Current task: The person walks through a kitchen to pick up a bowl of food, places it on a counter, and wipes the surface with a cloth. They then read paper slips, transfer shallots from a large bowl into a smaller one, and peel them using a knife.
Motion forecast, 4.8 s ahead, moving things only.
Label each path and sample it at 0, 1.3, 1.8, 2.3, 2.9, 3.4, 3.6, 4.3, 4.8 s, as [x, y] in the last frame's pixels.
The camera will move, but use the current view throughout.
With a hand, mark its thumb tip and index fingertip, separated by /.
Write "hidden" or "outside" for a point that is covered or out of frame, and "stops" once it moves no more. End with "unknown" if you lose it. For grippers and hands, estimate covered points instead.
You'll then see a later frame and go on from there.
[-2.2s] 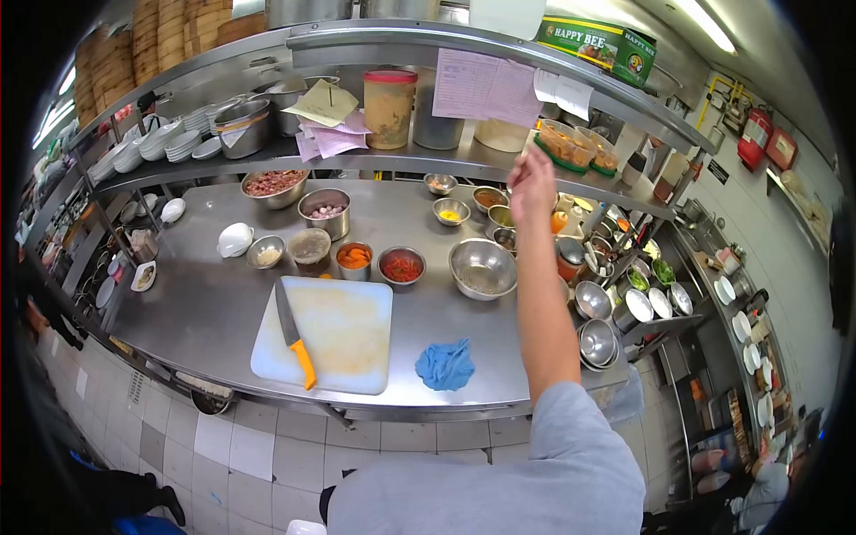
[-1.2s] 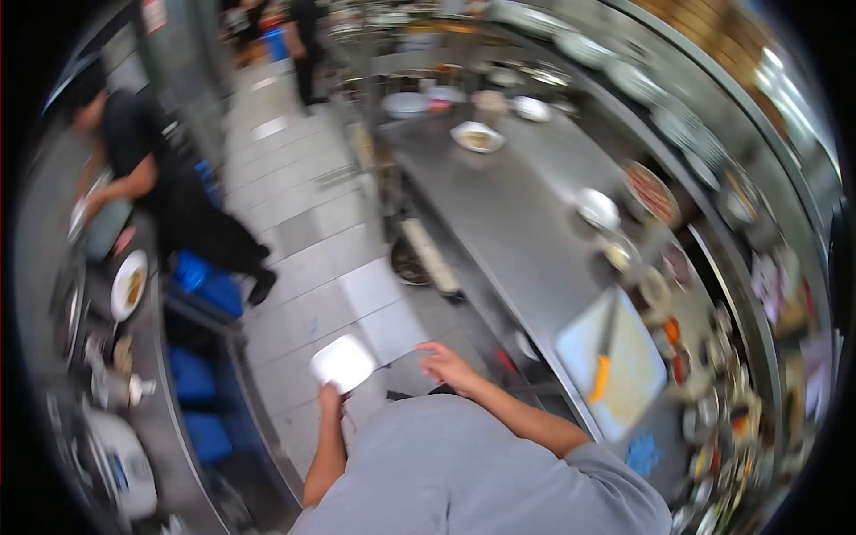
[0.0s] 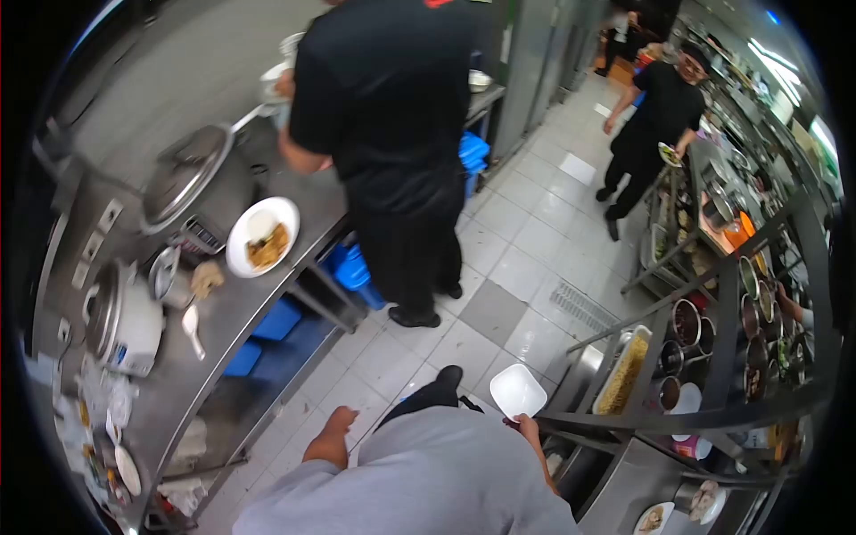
empty white square bowl: [518, 392] [562, 149] [601, 131] [626, 140] [626, 98] [639, 107] [642, 93] [644, 85] [645, 85]
left hand: [359, 413]/[353, 418] [490, 188]/[490, 190] [528, 111]/[527, 115] [538, 99]/[537, 102] [568, 81]/[566, 83] [582, 75]/[581, 77] [583, 71]/[582, 74] [599, 55]/[599, 57] [605, 55]/[604, 57]
right hand: [515, 414]/[510, 411] [570, 163]/[567, 167] [602, 140]/[600, 143] [627, 146]/[625, 146] [630, 101]/[630, 104] [641, 109]/[638, 109] [645, 96]/[644, 97] [645, 87]/[644, 88] [648, 87]/[648, 87]

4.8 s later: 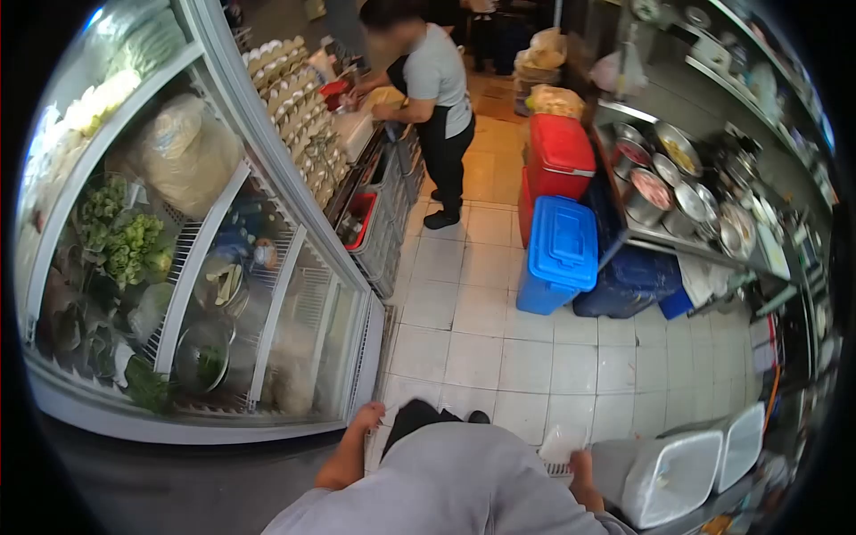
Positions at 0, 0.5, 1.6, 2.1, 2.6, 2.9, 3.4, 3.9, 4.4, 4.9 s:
empty white square bowl: [563, 443] [513, 221] [561, 69] [596, 72] [608, 80] [619, 82] hidden hidden hidden hidden
left hand: [382, 411]/[383, 411] [415, 256]/[416, 262] [557, 74]/[557, 73] [594, 72]/[592, 74] [602, 81]/[597, 81] [610, 85]/[613, 86] [588, 80]/[592, 84] [546, 223]/[549, 227] [581, 295]/[582, 298] [584, 427]/[582, 427]
right hand: [571, 456]/[570, 463] [529, 231]/[526, 231] [584, 125]/[584, 128] [569, 152]/[568, 157] [565, 155]/[565, 162] [562, 150]/[561, 156] [554, 178]/[555, 184] [488, 289]/[488, 294] [414, 332]/[407, 344] [395, 372]/[395, 373]

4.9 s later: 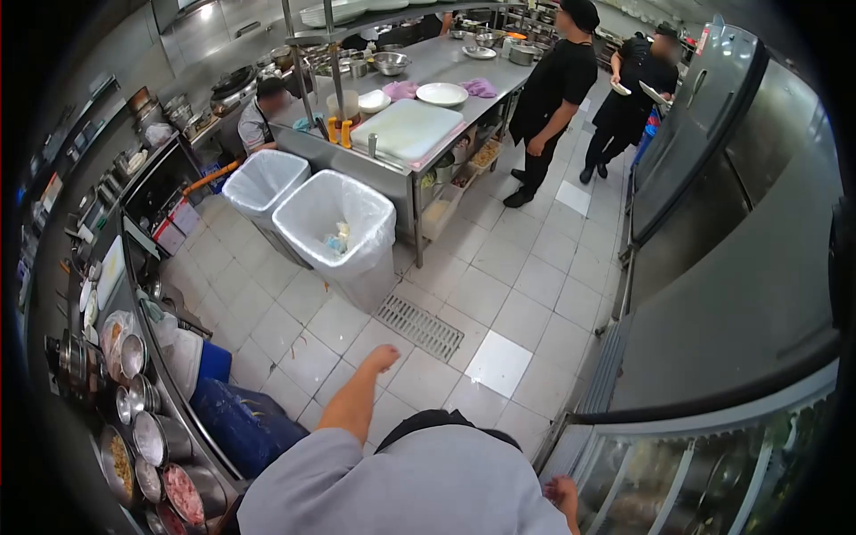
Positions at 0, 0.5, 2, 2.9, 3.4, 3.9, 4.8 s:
left hand: [398, 355]/[398, 355] [510, 324]/[503, 324] [493, 228]/[487, 230] [585, 156]/[583, 159] [579, 147]/[578, 149] [592, 130]/[589, 132] [596, 107]/[595, 109]
right hand: [555, 480]/[554, 479] [510, 309]/[507, 309] [505, 348]/[497, 356] [608, 235]/[606, 239] [663, 209]/[661, 210] [661, 159]/[662, 165] [644, 108]/[643, 110]

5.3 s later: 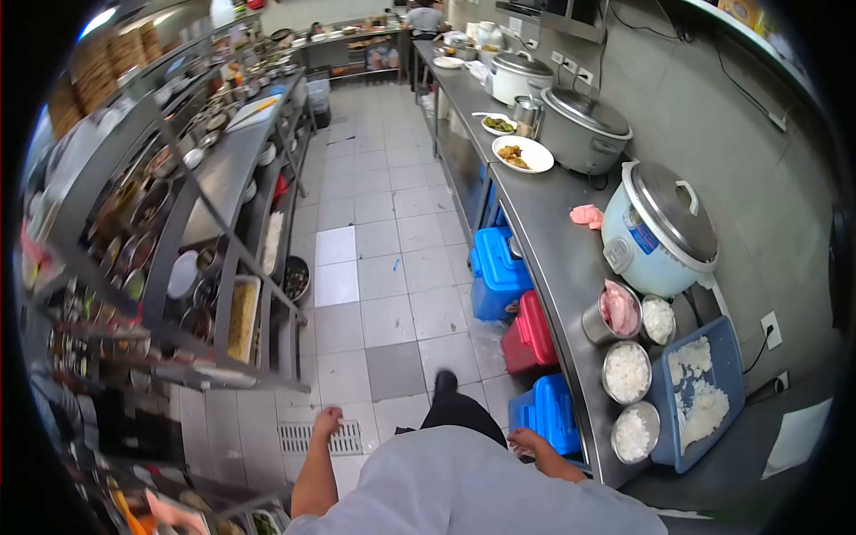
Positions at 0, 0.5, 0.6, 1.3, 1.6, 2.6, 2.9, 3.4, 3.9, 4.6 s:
white square bowl of green stir-fry: [499, 124] [499, 124] [499, 124] [492, 117] [468, 98] [402, 47] [410, 39] [422, 38] [411, 30] hidden
left hand: [341, 412]/[341, 414] [339, 309]/[340, 314] [336, 310]/[338, 316] [337, 138]/[337, 142] [362, 138]/[362, 143] [334, 106]/[335, 108] [340, 92]/[339, 94] [351, 94]/[350, 97] [328, 97]/[328, 99] [320, 106]/[322, 107]
right hand: [505, 436]/[506, 440] [463, 244]/[465, 244] [457, 185]/[461, 184] [496, 130]/[496, 136] [476, 112]/[477, 115] [410, 59]/[409, 62] [417, 50]/[416, 51] [429, 49]/[429, 50] [369, 72]/[369, 74] [322, 80]/[320, 83]

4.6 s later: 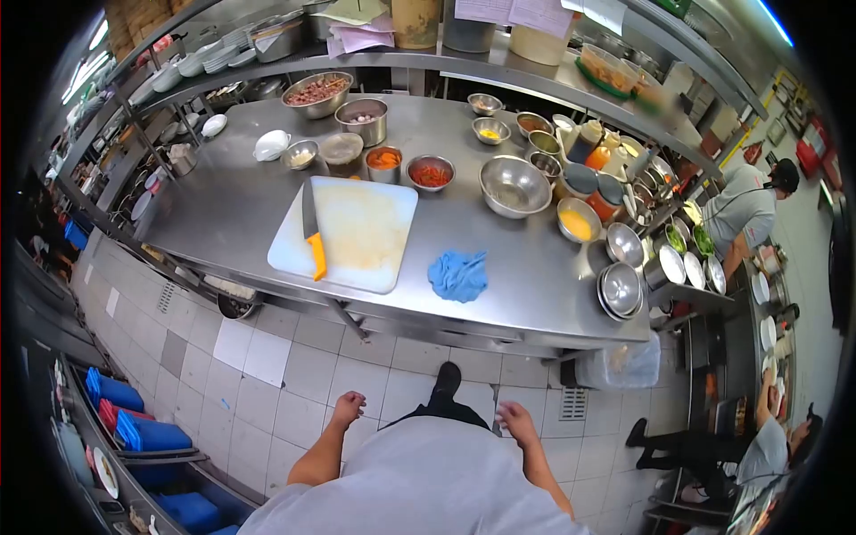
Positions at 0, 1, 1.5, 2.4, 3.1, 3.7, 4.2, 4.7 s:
blue cloth: [457, 276] [447, 233] [448, 257] [442, 268] [442, 268] [392, 260] [225, 230] [175, 198]
left hand: [362, 396]/[365, 398] [304, 371]/[305, 375] [286, 343]/[288, 346] [319, 379]/[317, 384] [255, 401]/[257, 402] [199, 412]/[202, 415] [198, 399]/[202, 403] [147, 347]/[150, 351]
right hand: [502, 412]/[501, 406] [441, 247]/[443, 234] [440, 262]/[455, 251] [415, 468]/[422, 462] [432, 326]/[439, 307] [389, 252]/[408, 252] [226, 224]/[238, 205] [167, 213]/[173, 200]

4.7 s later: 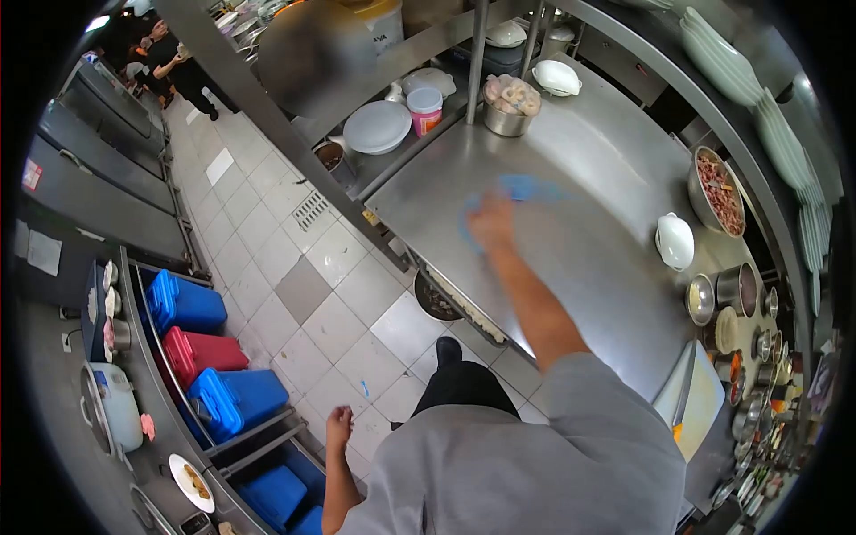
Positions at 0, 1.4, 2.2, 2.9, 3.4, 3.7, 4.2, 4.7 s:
blue cloth: [506, 201] [472, 167] [629, 438] [610, 431] [673, 525] [695, 473] [697, 482] [712, 471]
left hand: [351, 409]/[352, 410] [472, 163]/[472, 148] [601, 437]/[618, 440] [575, 426]/[588, 437] [665, 517]/[674, 519] [689, 480]/[701, 468] [691, 490]/[703, 477] [713, 473]/[721, 460]
right hand: [472, 212]/[491, 192] [335, 443]/[330, 443] [412, 490]/[411, 487] [485, 510]/[483, 507] outside outside outside outside

